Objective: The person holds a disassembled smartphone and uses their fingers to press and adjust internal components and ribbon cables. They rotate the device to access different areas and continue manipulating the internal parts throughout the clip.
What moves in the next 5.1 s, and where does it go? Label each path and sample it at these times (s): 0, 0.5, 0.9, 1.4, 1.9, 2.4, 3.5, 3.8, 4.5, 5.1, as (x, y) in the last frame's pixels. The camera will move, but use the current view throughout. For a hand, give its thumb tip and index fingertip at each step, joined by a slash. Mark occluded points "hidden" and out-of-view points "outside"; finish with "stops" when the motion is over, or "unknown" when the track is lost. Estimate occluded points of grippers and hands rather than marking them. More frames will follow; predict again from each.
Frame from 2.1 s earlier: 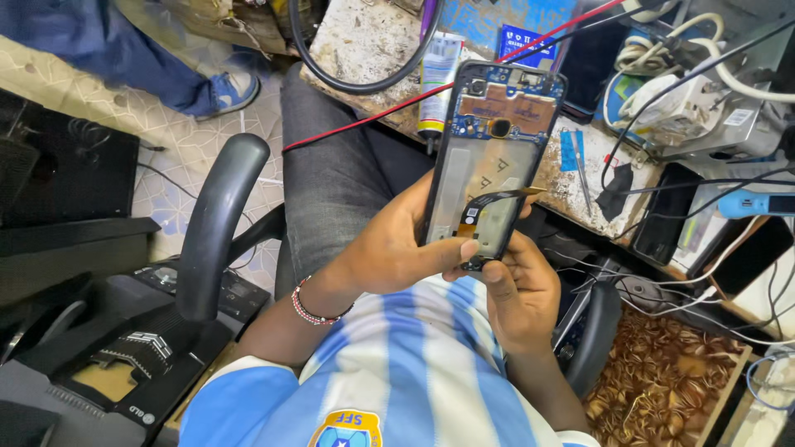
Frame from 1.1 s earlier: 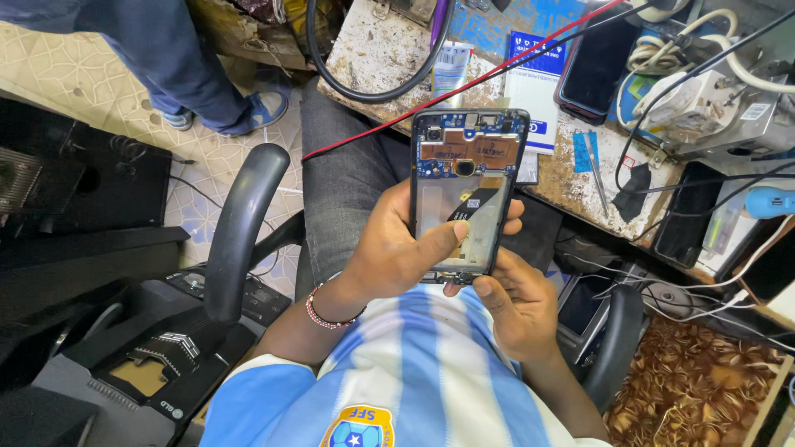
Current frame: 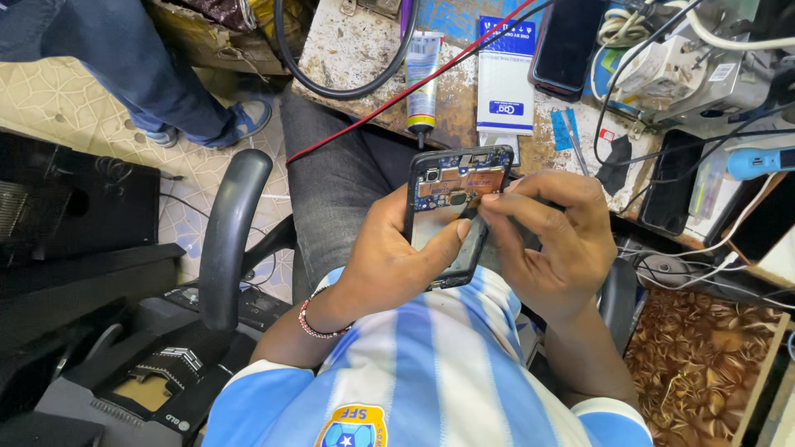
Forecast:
disassembled smartphone: (452, 216) (455, 221) (456, 219) (465, 242) (475, 279) (477, 290) (474, 294) (473, 291) (452, 244) (449, 246)
left hand: (466, 223)/(479, 182) (467, 227)/(480, 194) (471, 230)/(484, 198) (474, 253)/(492, 214) (485, 271)/(508, 251) (492, 292)/(506, 259) (492, 297)/(505, 261) (489, 288)/(506, 260) (476, 260)/(479, 222) (464, 251)/(476, 219)
right hand: (490, 200)/(493, 198) (492, 215)/(490, 215) (490, 224)/(489, 218) (494, 259)/(531, 243) (511, 277)/(530, 240) (513, 284)/(527, 250) (502, 293)/(524, 253) (501, 283)/(525, 252) (489, 251)/(514, 226) (485, 245)/(504, 226)

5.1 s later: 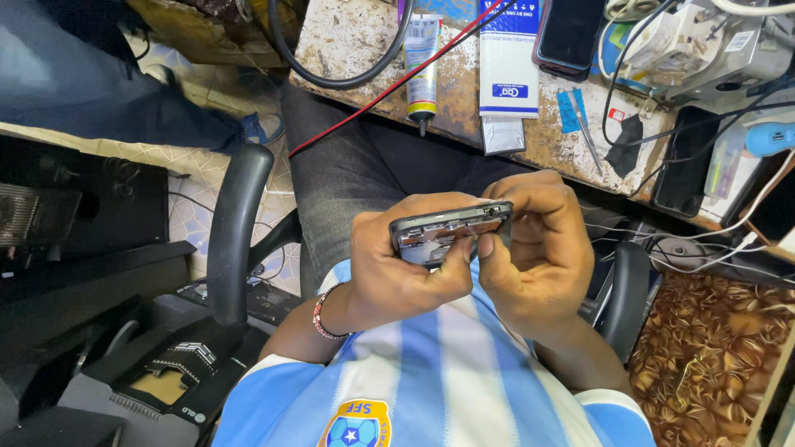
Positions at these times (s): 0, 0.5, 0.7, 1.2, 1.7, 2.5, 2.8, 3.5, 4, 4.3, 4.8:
disassembled smartphone: (447, 235) (437, 225) (432, 205) (451, 214) (453, 218) (450, 217) (459, 218) (447, 205) (448, 208) (457, 215) (460, 215)
left hand: (464, 239)/(474, 206) (459, 215)/(459, 198) (440, 205)/(433, 160) (455, 227)/(449, 176) (465, 230)/(452, 170) (458, 230)/(447, 167) (464, 232)/(457, 170) (450, 210)/(441, 167) (448, 211)/(445, 168) (464, 222)/(456, 179) (465, 218)/(459, 177)
right hand: (484, 233)/(504, 212) (487, 238)/(499, 184) (455, 258)/(487, 180) (477, 217)/(483, 175) (482, 218)/(478, 187) (485, 218)/(482, 194) (489, 213)/(479, 196) (462, 220)/(467, 168) (484, 212)/(480, 183) (490, 211)/(482, 195) (489, 204)/(485, 195)

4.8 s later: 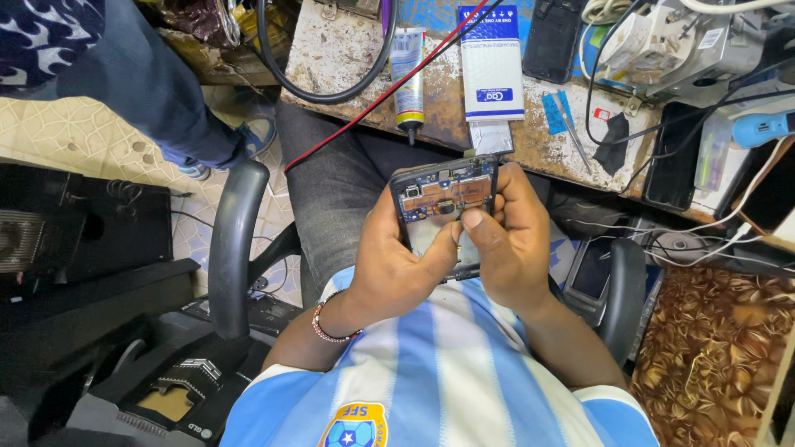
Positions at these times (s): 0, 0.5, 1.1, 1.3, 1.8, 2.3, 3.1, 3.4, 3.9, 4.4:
disassembled smartphone: (446, 219) (449, 224) (454, 301) (463, 298) (403, 192) (409, 208) (400, 245) (415, 211) (365, 146) (368, 122)
left hand: (450, 221)/(443, 182) (455, 228)/(448, 185) (454, 300)/(467, 276) (459, 299)/(472, 274) (408, 183)/(414, 146) (413, 193)/(429, 175) (397, 254)/(412, 241) (434, 232)/(462, 190) (370, 126)/(384, 115) (381, 103)/(380, 80)
right hand: (473, 206)/(470, 198) (470, 219)/(475, 206) (491, 306)/(474, 250) (494, 302)/(468, 267) (423, 271)/(419, 213) (423, 268)/(457, 208) (430, 284)/(453, 258) (440, 253)/(456, 215) (499, 160)/(495, 141) (466, 155)/(491, 131)

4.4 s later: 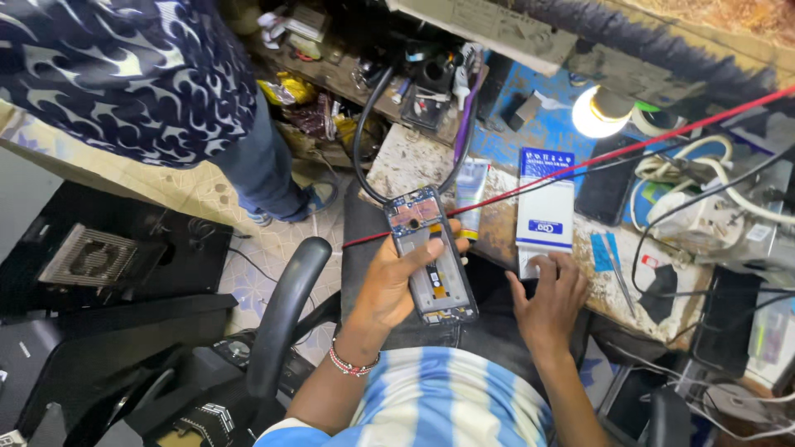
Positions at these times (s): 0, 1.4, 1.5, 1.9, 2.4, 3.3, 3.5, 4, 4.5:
disassembled smartphone: (430, 255) (476, 331) (473, 330) (492, 342) (497, 361) (500, 343) (499, 343) (490, 335) (453, 317)
left hand: (445, 245)/(447, 222) (515, 344)/(509, 324) (506, 340)/(505, 324) (510, 369)/(521, 326) (475, 366)/(506, 331) (493, 376)/(528, 319) (505, 383)/(529, 320) (497, 355)/(518, 313) (404, 272)/(485, 285)
right hand: (509, 277)/(536, 263) (482, 351)/(484, 375) (485, 354)/(481, 373) (501, 361)/(500, 389) (498, 389)/(498, 406) (532, 384)/(487, 355) (541, 385)/(490, 353) (531, 380)/(484, 332) (472, 419)/(503, 387)

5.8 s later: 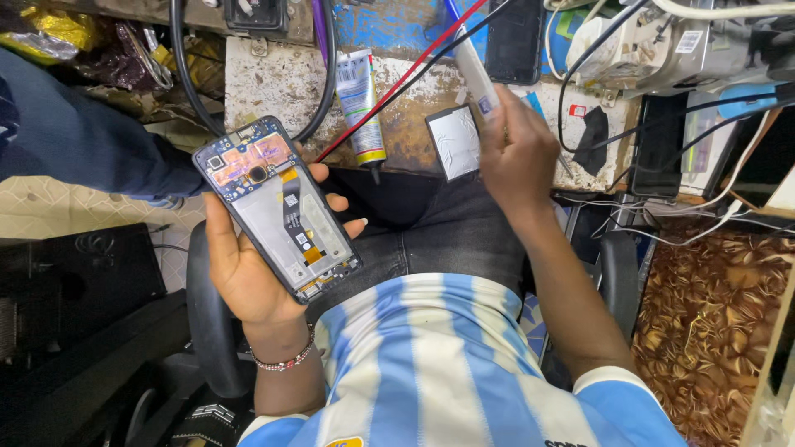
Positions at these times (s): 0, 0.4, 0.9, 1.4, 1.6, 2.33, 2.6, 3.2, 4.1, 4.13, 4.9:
disassembled smartphone: (276, 209) (278, 200) (288, 199) (272, 195) (250, 199) (218, 210) (231, 212) (237, 220) (259, 229) (269, 226) (340, 239)
blue and white flat box: (470, 56) (488, 70) (452, 60) stops
silver phone battery: (456, 142) (456, 142) (456, 142) (525, 122) (474, 145) (467, 150) stops
glue tube with yellow band: (360, 109) (360, 109) (360, 109) (360, 109) (360, 109) (419, 84) (428, 84) stops
small blue circuit board: hidden hidden hidden hidden hidden (339, 104) (339, 104) (339, 104) (452, 248) (456, 261) (418, 281)
left hand: (208, 202)/(296, 158) (213, 191)/(294, 151) (223, 188)/(313, 157) (207, 188)/(288, 146) (182, 195)/(262, 151) (145, 211)/(235, 161) (157, 208)/(238, 156) (161, 213)/(250, 163) (178, 232)/(263, 173) (193, 229)/(278, 171) (307, 278)/(369, 201)
right hand: (500, 109)/(498, 87) (548, 108)/(521, 109) (435, 182)/(454, 120) (541, 145)/(540, 120) (483, 175)/(464, 148) (407, 130)/(427, 85) (364, 125)/(358, 116) (384, 121)/(379, 118) (469, 247)/(472, 232) (470, 259)/(473, 244) (437, 277)/(441, 278)

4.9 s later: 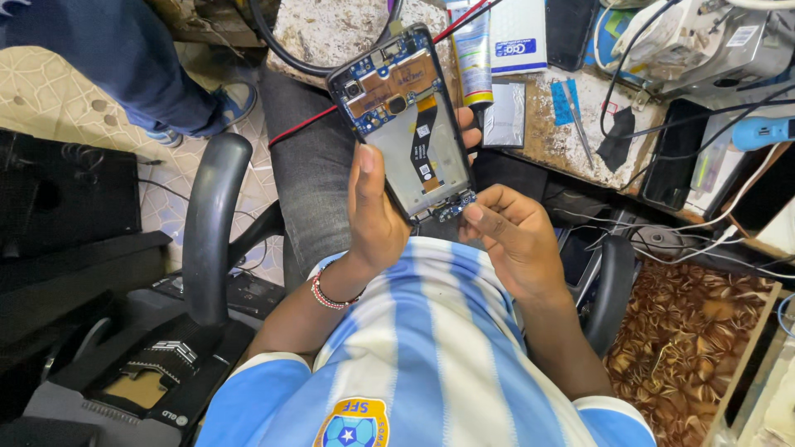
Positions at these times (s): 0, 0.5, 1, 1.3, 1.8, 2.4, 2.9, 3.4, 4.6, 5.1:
disassembled smartphone: (404, 128) (407, 129) (402, 132) (427, 132) (460, 121) (439, 121) (423, 124) (420, 125) (420, 154) (421, 153)
small blue circuit board: (455, 207) (453, 208) (454, 207) (453, 218) (477, 222) (471, 227) (451, 225) (452, 225) (463, 223) (459, 219)
left hand: (370, 149)/(434, 104) (379, 148)/(427, 105) (381, 156)/(420, 110) (435, 179)/(440, 114) (485, 231)/(509, 158) (475, 234)/(493, 154) (406, 165)/(479, 160) (458, 224)/(478, 158) (417, 176)/(478, 171) (416, 173)/(461, 153)
right hand: (472, 210)/(472, 216) (466, 207)/(474, 213) (461, 206)/(457, 211) (466, 211)/(465, 228) (483, 228)/(469, 241) (487, 234)/(474, 258) (460, 235)/(476, 201) (462, 230)/(471, 214) (481, 206)/(484, 209) (485, 194)/(482, 202)

